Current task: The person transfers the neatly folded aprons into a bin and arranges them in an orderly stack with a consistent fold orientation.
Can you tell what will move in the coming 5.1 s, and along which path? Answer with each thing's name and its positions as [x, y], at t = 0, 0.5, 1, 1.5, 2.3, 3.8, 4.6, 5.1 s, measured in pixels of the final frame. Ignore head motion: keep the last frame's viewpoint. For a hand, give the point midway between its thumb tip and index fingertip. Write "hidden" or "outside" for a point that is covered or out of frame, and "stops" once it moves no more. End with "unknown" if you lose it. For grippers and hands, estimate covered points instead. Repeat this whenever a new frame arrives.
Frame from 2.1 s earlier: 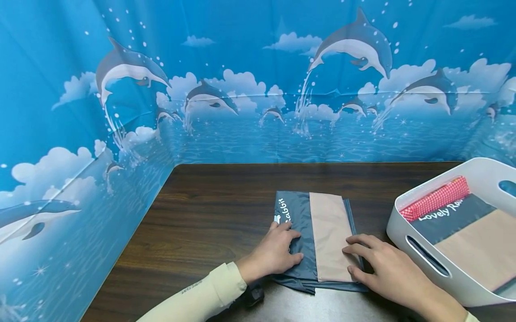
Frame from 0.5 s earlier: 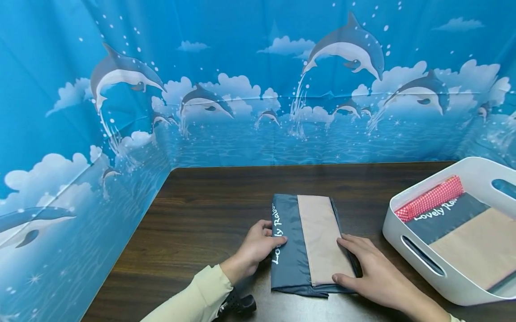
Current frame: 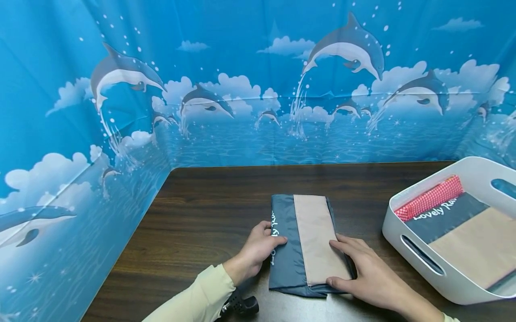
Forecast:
folded gray and beige apron: [305, 242] [306, 241] [309, 235] [309, 237] [308, 239] [312, 224] stops
left hand: [276, 232] [277, 230] [277, 225] [276, 224] [279, 227] [283, 221] stops
right hand: [319, 260] [323, 250] [330, 240] [334, 233] [330, 231] stops

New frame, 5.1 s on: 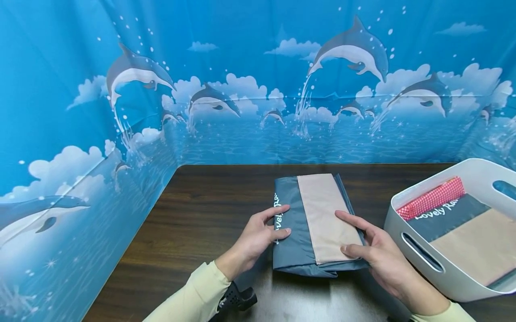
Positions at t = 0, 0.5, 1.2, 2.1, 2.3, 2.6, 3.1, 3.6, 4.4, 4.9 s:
folded gray and beige apron: [314, 222] [312, 221] [315, 213] [318, 206] [317, 206] [320, 205] [330, 204] [344, 204] [379, 201] [406, 204]
left hand: [284, 219] [282, 218] [283, 209] [284, 201] [284, 201] [285, 202] [295, 199] [308, 196] [341, 188] [366, 188]
right hand: [331, 228] [330, 228] [332, 221] [336, 214] [336, 214] [338, 213] [348, 213] [363, 214] [398, 217] [428, 221]

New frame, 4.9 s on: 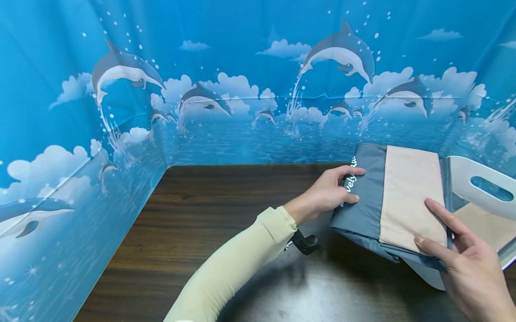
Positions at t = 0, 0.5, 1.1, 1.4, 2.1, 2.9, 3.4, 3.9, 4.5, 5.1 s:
folded gray and beige apron: [394, 199] [419, 200] [444, 200] [450, 202] [467, 204] [469, 202] [473, 203] [481, 204] [487, 206] [489, 207]
left hand: [356, 185] [376, 184] [398, 183] [404, 183] [411, 185] [406, 187] [410, 182] [415, 183] [419, 184] [421, 185]
right hand: [414, 215] [441, 218] [465, 225] [473, 228] [491, 232] [492, 227] [489, 225] [496, 227] [508, 228] [508, 229]

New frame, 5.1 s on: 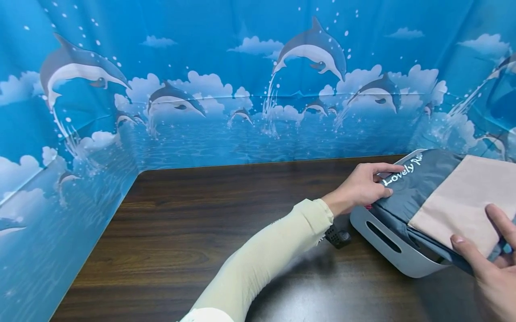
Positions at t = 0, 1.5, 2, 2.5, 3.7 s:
folded gray and beige apron: [451, 199] [448, 199] [450, 203] [467, 203] hidden
right hand: [468, 219] [466, 221] [470, 223] [486, 220] unknown

